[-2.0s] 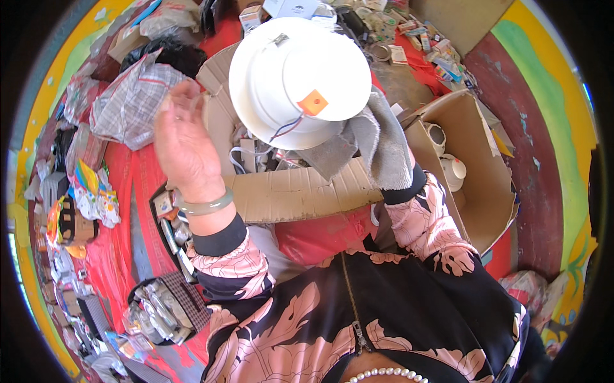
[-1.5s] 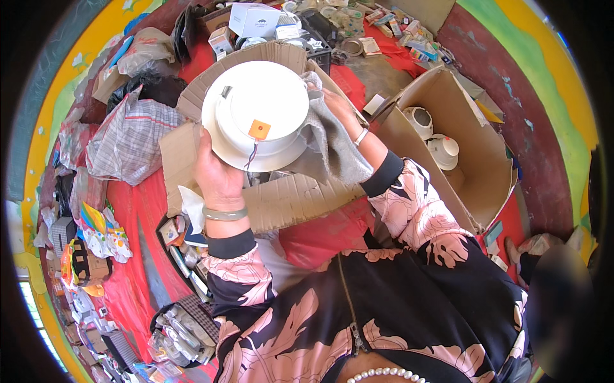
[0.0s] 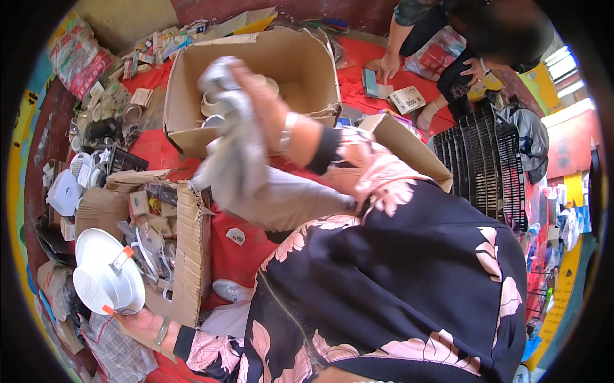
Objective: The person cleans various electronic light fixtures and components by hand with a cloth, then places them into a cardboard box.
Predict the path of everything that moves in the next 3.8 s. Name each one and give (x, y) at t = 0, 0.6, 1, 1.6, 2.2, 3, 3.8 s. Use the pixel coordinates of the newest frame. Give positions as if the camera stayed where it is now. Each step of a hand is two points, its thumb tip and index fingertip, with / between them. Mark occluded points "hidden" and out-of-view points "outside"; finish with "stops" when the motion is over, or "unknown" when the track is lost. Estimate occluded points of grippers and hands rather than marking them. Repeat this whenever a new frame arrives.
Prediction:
white round downlight with orange clips: (108, 273) (134, 271) (133, 268) (124, 280) stops
gray cleaning cloth: (230, 144) (306, 128) (143, 235) (153, 245) (170, 289) (157, 284) (155, 286)
left hand: (126, 295)/(110, 298) (144, 298)/(131, 295) (131, 306)/(124, 283) (127, 316)/(123, 291) (133, 299)/(132, 281) (141, 293)/(135, 283) (138, 299)/(135, 285)
right hand: (240, 53)/(221, 80) (301, 79)/(288, 93) (124, 226)/(119, 223) (108, 218)/(109, 208) (129, 289)/(106, 276) (118, 280)/(104, 273) (121, 274)/(111, 275)

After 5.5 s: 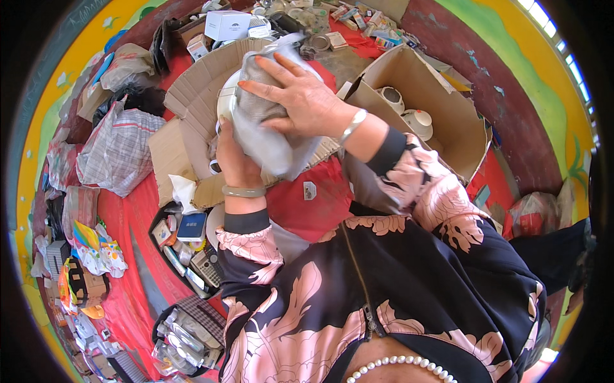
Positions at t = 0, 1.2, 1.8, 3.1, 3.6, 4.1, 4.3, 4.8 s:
white round downlight with orange clips: (245, 107) (234, 107) (236, 103) (303, 143) (283, 120) (284, 118) (303, 138) (288, 127)
gray cleaning cloth: (269, 120) (261, 106) (394, 81) (295, 106) (322, 89) (336, 96) (303, 98) (318, 94)
left hand: (221, 121)/(237, 107) (206, 135)/(217, 116) (201, 132)/(212, 113) (260, 130)/(270, 121) (232, 125)/(248, 109) (236, 123)/(250, 109) (255, 127)/(266, 117) (236, 126)/(251, 112)
right hand: (273, 108)/(256, 70) (273, 140)/(257, 119) (423, 51)/(408, 47) (318, 92)/(299, 94) (336, 92)/(325, 86) (345, 99)/(336, 95) (329, 91)/(312, 91) (348, 98)/(333, 94)

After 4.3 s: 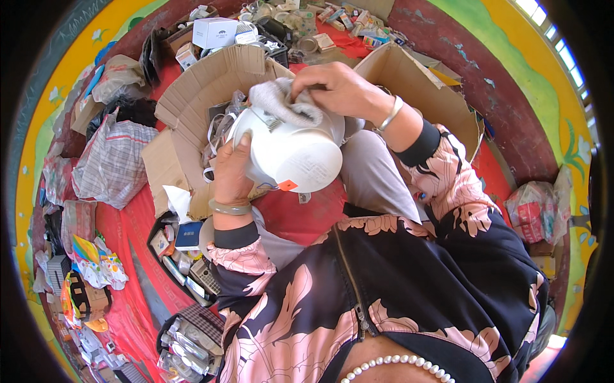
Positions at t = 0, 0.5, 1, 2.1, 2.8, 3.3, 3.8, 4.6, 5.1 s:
white round downlight with orange clips: (289, 144) (273, 134) (272, 131) (217, 118) (221, 116) (217, 118) (213, 122) (226, 187) (206, 214)
gray cleaning cloth: (286, 103) (302, 99) (306, 68) (285, 125) (235, 152) (328, 122) (367, 92) (353, 218) (386, 175)
left hand: (241, 136)/(251, 125) (223, 136)/(237, 121) (220, 135)/(235, 119) (183, 144)/(191, 120) (182, 149)/(201, 120) (177, 152)/(187, 126) (172, 153)/(183, 129) (180, 235)/(186, 200) (171, 269)/(170, 233)
right hand: (310, 95)/(294, 96) (332, 101)/(316, 98) (336, 69)/(326, 52) (297, 112)/(289, 101) (253, 165)/(238, 160) (337, 91)/(327, 85) (386, 83)/(362, 74) (355, 200)/(345, 200) (401, 137)/(384, 127)

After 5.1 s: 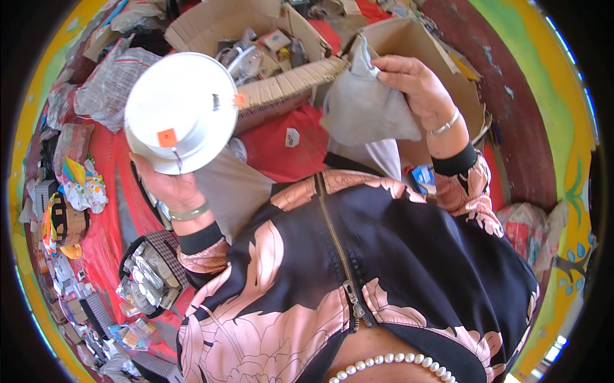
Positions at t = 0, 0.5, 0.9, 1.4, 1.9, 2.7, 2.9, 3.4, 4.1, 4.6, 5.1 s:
white round downlight with orange clips: (181, 112) (213, 110) (241, 142) (257, 154) (243, 108) (245, 120) (252, 130) (245, 117) (245, 87) (224, 97) (257, 94)
gray cleaning cloth: (366, 103) (363, 20) (211, 65) (291, 139) (278, 95) (302, 113) (298, 120) (308, 122) (316, 54) (345, 73) (267, 40)
left hand: (132, 155)/(144, 127) (159, 143)/(177, 109) (191, 121)/(217, 98) (208, 112)/(260, 105) (194, 124)/(212, 110) (191, 133)/(204, 119) (215, 133)/(227, 129) (188, 125)/(204, 113) (182, 119)/(234, 81) (208, 137)/(207, 107) (258, 131)/(241, 94)
right hand: (388, 67)/(373, 57) outside (239, 122)/(201, 102) (253, 120)/(256, 101) (281, 60)/(272, 64) (285, 81)/(281, 81) (277, 87)/(275, 83) (290, 82)/(282, 83) (303, 113)/(287, 100) (363, 21)/(356, 11) (254, 39)/(263, 20)

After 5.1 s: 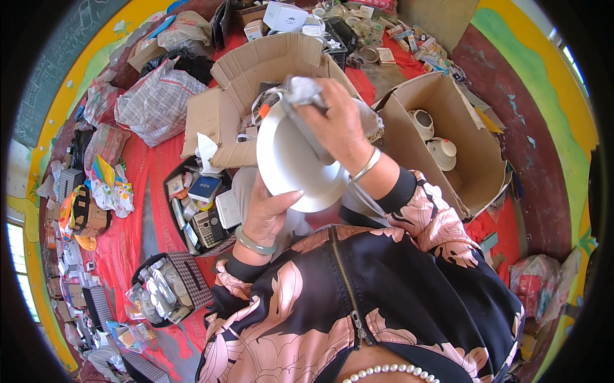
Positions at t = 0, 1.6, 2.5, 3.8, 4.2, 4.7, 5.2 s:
white round downlight with orange clips: (299, 158) (286, 147) (291, 157) (266, 146) (276, 143) (266, 147) (294, 141)
gray cleaning cloth: (312, 107) (320, 88) (321, 103) (353, 101) (272, 158) (291, 151) (237, 134)
left hand: (297, 194)/(284, 153) (260, 186)/(266, 151) (251, 187)/(270, 147) (234, 175)/(240, 150) (241, 186)/(246, 155) (249, 183)/(248, 155) (264, 182)/(261, 157)
right hand: (300, 105)/(309, 86) (291, 111)/(289, 97) (256, 117)/(246, 107) (363, 52)/(354, 34) (275, 179)/(251, 162) (300, 170)/(287, 148) (254, 147)/(234, 122)

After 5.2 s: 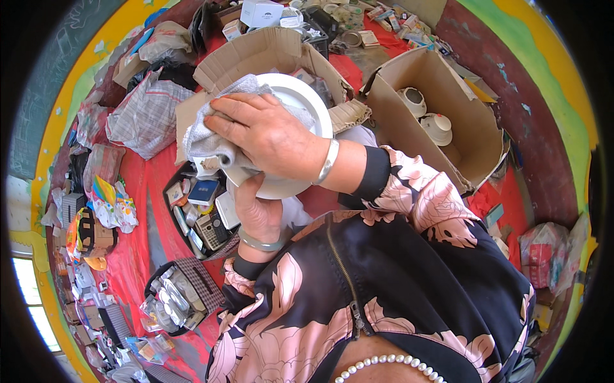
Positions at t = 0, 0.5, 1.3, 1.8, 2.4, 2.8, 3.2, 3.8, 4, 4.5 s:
white round downlight with orange clips: (278, 132) (236, 138) (259, 129) (246, 140) (240, 133) (241, 128) (232, 140) (270, 128) (257, 134) (272, 125)
gray cleaning cloth: (219, 132) (274, 122) (224, 135) (330, 87) (329, 103) (261, 192) (350, 51) (236, 138) (290, 192) (250, 130)
left hand: (253, 176)/(248, 152) (220, 175)/(219, 151) (212, 186)/(227, 140) (196, 183)/(214, 145) (200, 170)/(213, 139) (190, 175)/(209, 143) (180, 179)/(196, 147) (217, 177)/(233, 145) (204, 181)/(223, 145) (217, 166)/(235, 135)
right hand: (238, 142)/(213, 121) (289, 131)/(280, 112) (242, 126)/(223, 117) (325, 127)/(324, 128) (292, 145)/(288, 138) (275, 195)/(258, 185) (360, 40)/(349, 16) (242, 159)/(221, 147) (302, 179)/(287, 188) (263, 145)/(249, 142)

